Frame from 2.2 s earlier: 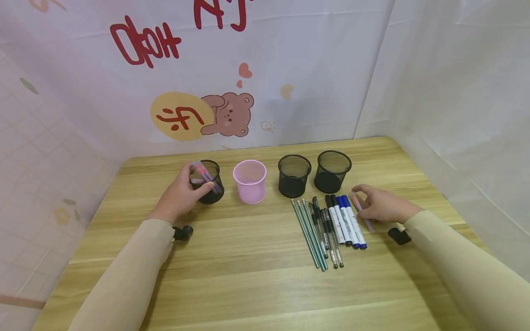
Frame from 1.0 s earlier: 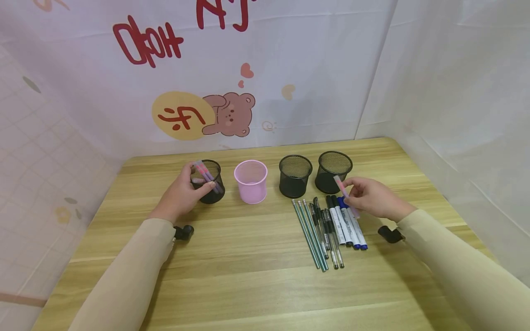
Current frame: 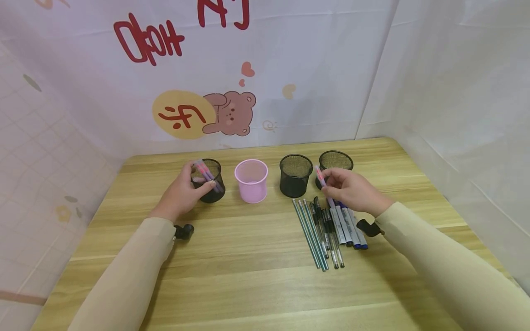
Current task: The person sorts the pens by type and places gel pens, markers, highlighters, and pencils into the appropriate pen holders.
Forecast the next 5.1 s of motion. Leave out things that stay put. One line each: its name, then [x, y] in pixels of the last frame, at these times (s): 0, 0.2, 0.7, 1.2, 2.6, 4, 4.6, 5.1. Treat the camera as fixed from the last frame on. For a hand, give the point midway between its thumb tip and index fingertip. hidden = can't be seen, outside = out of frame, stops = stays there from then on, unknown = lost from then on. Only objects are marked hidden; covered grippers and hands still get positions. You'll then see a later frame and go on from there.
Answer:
pink highlighter: [325, 188] [317, 184] [296, 177] [268, 169] [215, 164] [211, 177] stops
right hand: [322, 188] [315, 187] [294, 181] [266, 171] [211, 164] [212, 166] [246, 163] [295, 158]

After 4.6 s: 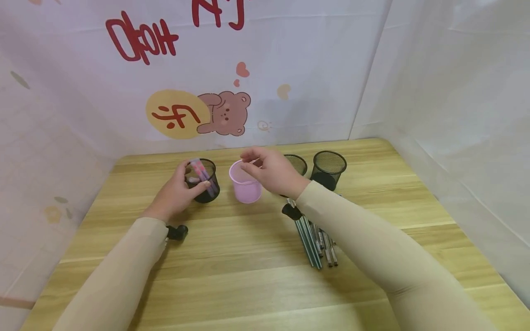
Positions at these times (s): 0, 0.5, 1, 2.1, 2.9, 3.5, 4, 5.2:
left hand: [200, 169] [193, 166] [203, 162] [248, 173] stops
right hand: [241, 163] [290, 158] [329, 170] [345, 194] [344, 206] stops

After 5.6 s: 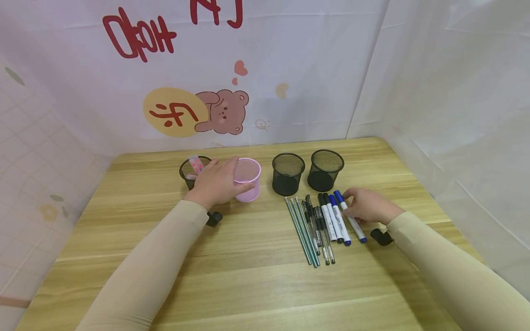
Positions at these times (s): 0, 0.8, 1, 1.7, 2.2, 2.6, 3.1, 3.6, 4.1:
white marker with blue cap: [350, 216] [341, 205] [336, 202] [309, 188] [291, 177] [274, 166] [258, 153] [250, 152] [247, 158]
right hand: [345, 207] [336, 196] [331, 193] [305, 176] [287, 166] [272, 155] [257, 142] [248, 143] [246, 151]

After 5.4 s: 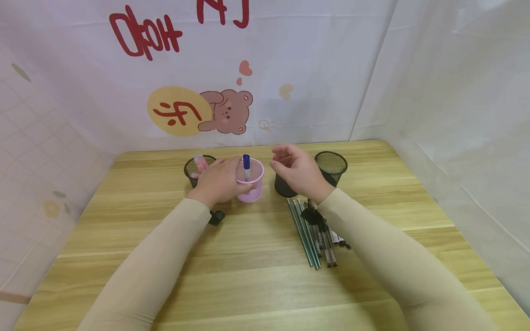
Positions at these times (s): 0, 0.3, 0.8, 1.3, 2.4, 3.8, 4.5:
white marker with blue cap: [348, 246] [348, 246] [348, 246] [348, 246] [349, 223] [349, 211] [338, 197]
right hand: [271, 158] [294, 170] [330, 189] [340, 205] [339, 210] [339, 206] [331, 193]

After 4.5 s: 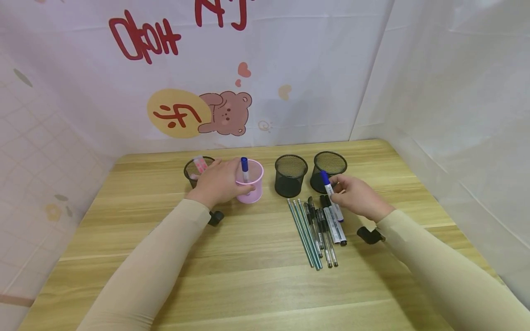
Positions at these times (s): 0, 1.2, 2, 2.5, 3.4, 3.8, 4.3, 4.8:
white marker with blue cap: [333, 197] [290, 178] [249, 157] [249, 160] [248, 175] stops
right hand: [331, 193] [290, 176] [249, 154] [249, 158] [250, 165] stops

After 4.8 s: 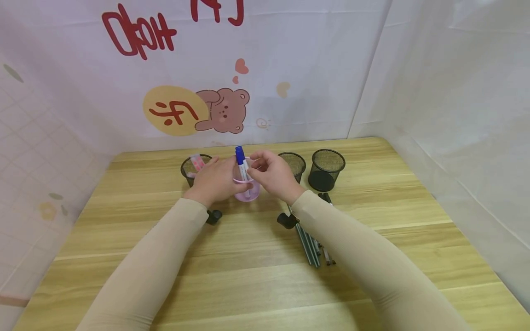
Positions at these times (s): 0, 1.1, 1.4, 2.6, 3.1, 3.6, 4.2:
white marker with black cap: [327, 197] [327, 197] [327, 197] [327, 197] [327, 197] [335, 218] [337, 218]
right hand: [249, 165] [262, 169] [271, 174] [321, 194] [332, 205] [333, 212] [334, 212]

